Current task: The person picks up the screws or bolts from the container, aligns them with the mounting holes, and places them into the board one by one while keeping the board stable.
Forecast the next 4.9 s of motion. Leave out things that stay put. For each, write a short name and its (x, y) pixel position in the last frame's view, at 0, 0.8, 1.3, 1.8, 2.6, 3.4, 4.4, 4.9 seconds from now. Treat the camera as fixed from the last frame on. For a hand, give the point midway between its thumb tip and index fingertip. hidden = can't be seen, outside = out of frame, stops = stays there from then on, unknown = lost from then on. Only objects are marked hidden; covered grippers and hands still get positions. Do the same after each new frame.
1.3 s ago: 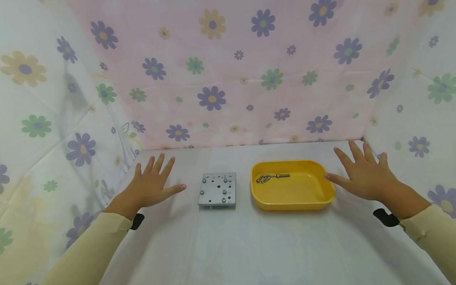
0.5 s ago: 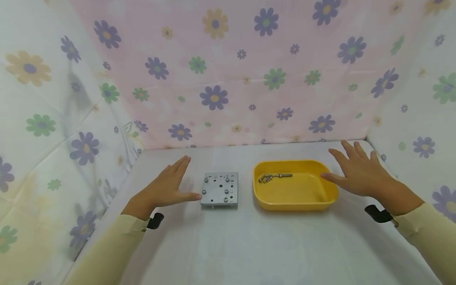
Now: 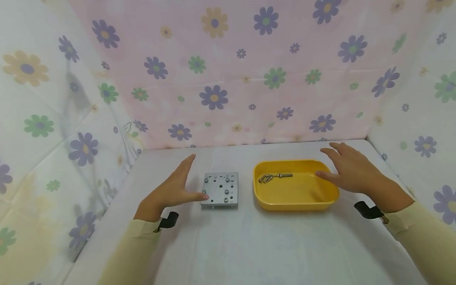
left hand: (197, 174) (203, 179) (205, 185) stops
right hand: (313, 163) (302, 162) (292, 160) (286, 164) (280, 169) (280, 163) (277, 174) (275, 178)

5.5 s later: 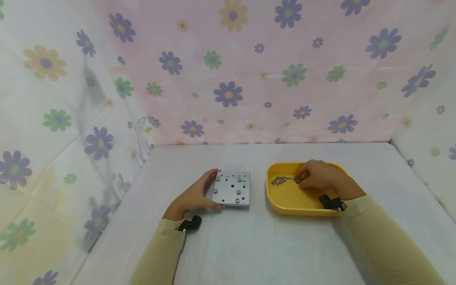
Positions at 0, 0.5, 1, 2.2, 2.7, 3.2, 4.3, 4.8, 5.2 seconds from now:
long silver bolt: (299, 180) (299, 181) (299, 180) (294, 176) (292, 170) (284, 163) (248, 168) (241, 172) (237, 176)
right hand: (292, 183) (292, 184) (292, 184) (289, 175) (287, 168) (279, 161) (242, 166) (236, 170) (230, 173)

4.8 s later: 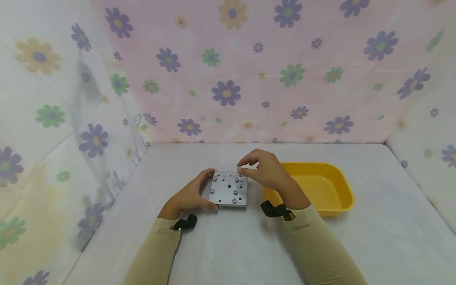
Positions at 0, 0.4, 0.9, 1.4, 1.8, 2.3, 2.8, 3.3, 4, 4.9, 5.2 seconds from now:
long silver bolt: (239, 172) (234, 175) (231, 178) (230, 181) (229, 182) (229, 182) stops
right hand: (233, 169) (228, 172) (225, 174) (223, 177) (222, 178) (223, 180) (224, 182) (225, 184) (226, 185) (225, 182) (227, 179)

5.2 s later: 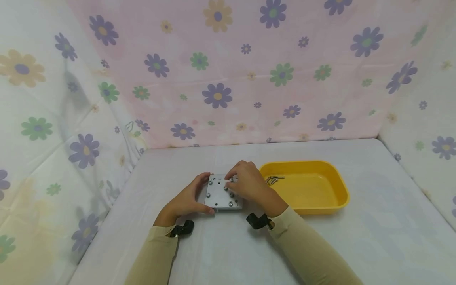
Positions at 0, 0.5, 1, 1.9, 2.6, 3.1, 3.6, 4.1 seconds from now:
right hand: (221, 182) (228, 179) (235, 176) (254, 170) (260, 171) (262, 179) (261, 183) (262, 186)

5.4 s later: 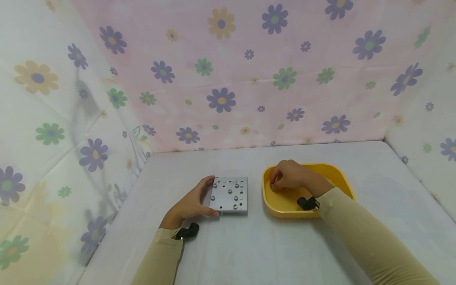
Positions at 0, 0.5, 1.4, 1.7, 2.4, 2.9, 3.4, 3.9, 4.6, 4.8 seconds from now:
short silver bolt: (272, 185) (271, 183) (271, 174) (267, 173) (259, 178) (254, 183) (248, 189) (244, 193) (240, 199) (240, 199)
right hand: (267, 186) (266, 184) (265, 174) (263, 174) (256, 178) (249, 183) (244, 189) (240, 193) (235, 198) (234, 199)

